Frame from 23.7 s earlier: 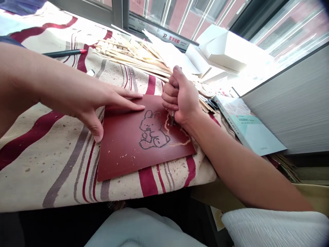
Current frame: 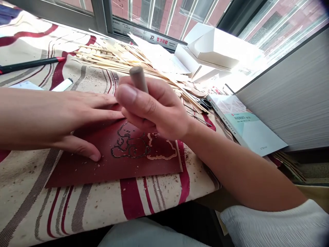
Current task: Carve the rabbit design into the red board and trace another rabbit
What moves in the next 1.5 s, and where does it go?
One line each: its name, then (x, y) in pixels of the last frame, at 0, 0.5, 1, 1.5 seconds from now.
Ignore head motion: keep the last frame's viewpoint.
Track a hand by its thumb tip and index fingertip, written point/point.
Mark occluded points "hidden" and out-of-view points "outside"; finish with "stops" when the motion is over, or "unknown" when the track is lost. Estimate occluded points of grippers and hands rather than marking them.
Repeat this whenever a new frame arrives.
gray-handled carving tool: (141, 96) (157, 83) (133, 112) (158, 73)
left hand: (102, 155)/(121, 116) (101, 151)/(121, 110) (109, 149)/(125, 110) (113, 140)/(125, 107)
right hand: (105, 92)/(138, 114) (125, 97)/(164, 113) (107, 114)/(147, 127) unknown

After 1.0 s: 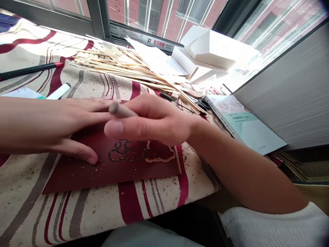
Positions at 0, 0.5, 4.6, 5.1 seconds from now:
red board with rabbit drawings: (118, 150) (124, 146) hidden (138, 152)
gray-handled carving tool: (129, 117) (151, 80) (153, 95) (140, 106)
left hand: (107, 153)/(124, 113) (112, 144)/(124, 110) unknown

